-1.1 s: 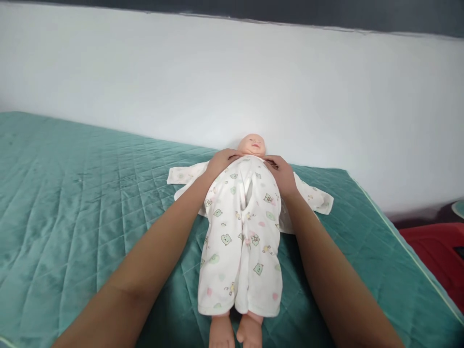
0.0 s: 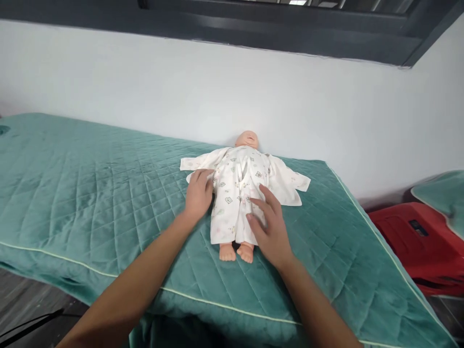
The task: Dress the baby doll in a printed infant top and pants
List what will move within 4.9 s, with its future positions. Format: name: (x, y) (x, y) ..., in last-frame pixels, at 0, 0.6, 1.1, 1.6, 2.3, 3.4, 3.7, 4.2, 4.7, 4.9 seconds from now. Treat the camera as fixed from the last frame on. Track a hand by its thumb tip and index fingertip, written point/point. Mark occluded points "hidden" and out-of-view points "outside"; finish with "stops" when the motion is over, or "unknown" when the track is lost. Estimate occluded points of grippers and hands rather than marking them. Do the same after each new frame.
white printed infant pants: (238, 201) (240, 200) (238, 197) (236, 202) (240, 200) (242, 206) stops
left hand: (211, 180)/(217, 172) (216, 242)/(228, 232) (222, 239)/(230, 237) (196, 247)/(203, 243) (237, 244)/(245, 238) (251, 243)/(255, 248) (245, 246)/(250, 248) (230, 264)/(238, 262) (216, 197)/(221, 189) (226, 196)/(230, 192)
right hand: (254, 212)/(252, 198) (245, 240)/(240, 244) (236, 234)/(238, 234) (235, 253)/(231, 257) (262, 240)/(261, 233) (267, 251)/(262, 246) (262, 255)/(260, 259) (270, 272)/(268, 273) (273, 214)/(265, 202) (255, 202)/(246, 196)

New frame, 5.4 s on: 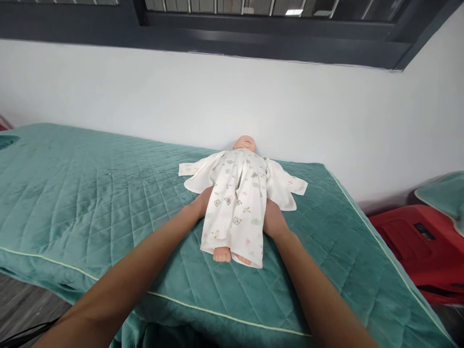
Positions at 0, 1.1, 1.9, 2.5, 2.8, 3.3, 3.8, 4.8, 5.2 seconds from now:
white printed infant top: (244, 157) (242, 162) (240, 162) (238, 170) (238, 169) (239, 174) (236, 176) (239, 182) (239, 183)
left hand: (226, 198)/(226, 199) (195, 191)/(201, 189) (187, 177)/(185, 182) (231, 191)/(230, 195) (233, 189)/(233, 196) (219, 154)/(216, 151) (219, 155)/(219, 153) (239, 155)/(242, 157) (241, 155)/(241, 157)
right hand: (253, 208)/(250, 205) (269, 214)/(266, 216) (289, 191)/(292, 195) (266, 171)/(266, 181) (255, 164)/(259, 162) (255, 158)/(254, 158) (247, 160)/(244, 155) (243, 155)/(246, 160) (246, 155)/(246, 160)

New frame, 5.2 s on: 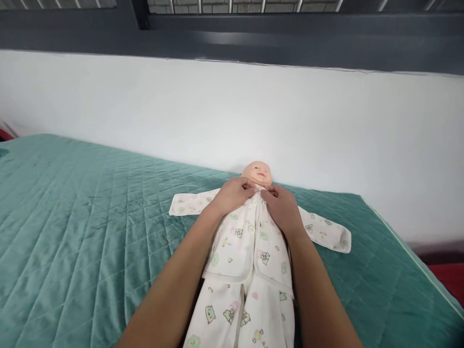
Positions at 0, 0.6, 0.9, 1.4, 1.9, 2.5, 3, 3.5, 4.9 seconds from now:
left hand: (257, 189)/(256, 192) (256, 181)/(255, 185) (257, 185)/(257, 185) (257, 187)/(256, 184) (255, 186)/(257, 184) (256, 186)/(258, 185) (257, 191)/(256, 184) (257, 193)/(256, 183) (247, 185)/(259, 186)
right hand: (263, 190)/(263, 195) (263, 186)/(261, 187) (262, 187)/(259, 183) (263, 187)/(259, 184) (264, 187)/(259, 183) (259, 190)/(258, 183) (258, 196)/(254, 184) (263, 196)/(260, 194) (259, 196)/(254, 189)

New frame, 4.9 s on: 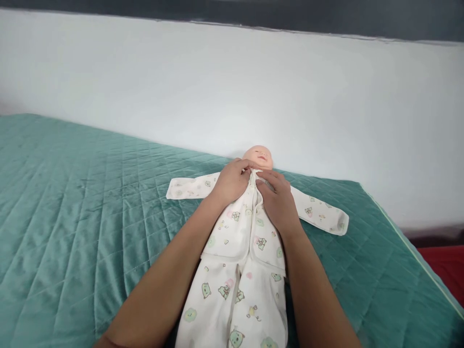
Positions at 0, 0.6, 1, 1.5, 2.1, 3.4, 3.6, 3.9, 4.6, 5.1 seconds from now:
left hand: (247, 170)/(260, 170) (247, 180)/(252, 178) (250, 190)/(254, 188) (256, 188)/(257, 191) (255, 189)/(257, 191) (255, 189)/(256, 182) (253, 190)/(254, 188) (252, 214)/(252, 216) (261, 224)/(252, 222) (258, 223)/(254, 222)
right hand: (259, 181)/(254, 174) (268, 185)/(262, 183) (255, 195)/(258, 193) (263, 194)/(260, 190) (260, 194)/(259, 185) (253, 203)/(258, 187) (248, 212)/(260, 193) (261, 218)/(268, 228) (259, 214)/(259, 216) (257, 226)/(257, 218)

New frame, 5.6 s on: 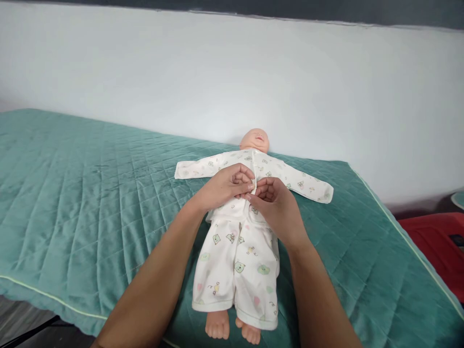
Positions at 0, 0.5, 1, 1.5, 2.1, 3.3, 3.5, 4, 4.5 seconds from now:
left hand: (257, 185)/(255, 180) (255, 187)/(263, 177) (246, 188)/(262, 176) (252, 183)/(258, 175) (238, 170)/(253, 166) (252, 161)/(258, 154) (248, 157)/(255, 152) (202, 174)/(197, 158) (181, 172)/(184, 162)
right hand: (247, 193)/(256, 185) (247, 197)/(254, 185) (258, 184)/(262, 187) (259, 184)/(257, 187) (274, 180)/(272, 175) (260, 181)/(263, 164) (262, 179)/(265, 164) (294, 189)/(309, 177) (309, 196)/(322, 187)

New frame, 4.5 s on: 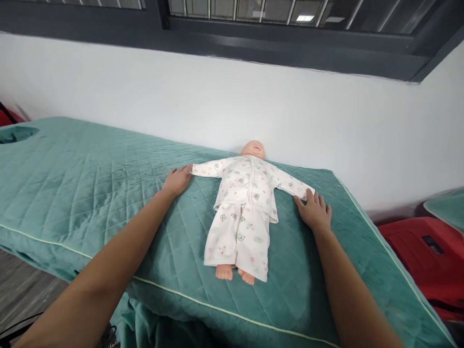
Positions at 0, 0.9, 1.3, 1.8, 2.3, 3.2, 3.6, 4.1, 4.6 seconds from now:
left hand: (192, 172)/(194, 165) (184, 175)/(188, 165) (196, 179)/(192, 168) (192, 176)/(189, 166) (189, 174)/(190, 166) (207, 261)/(211, 252) (209, 261)/(211, 264) (219, 282)/(229, 262) (234, 266)/(243, 258)
right hand: (296, 195)/(308, 189) (297, 195)/(309, 190) (298, 196)/(310, 189) (300, 196)/(312, 187) (302, 195)/(313, 188) (237, 272)/(231, 259) (236, 265)/(232, 264) (249, 280)/(252, 258) (256, 271)/(256, 270)

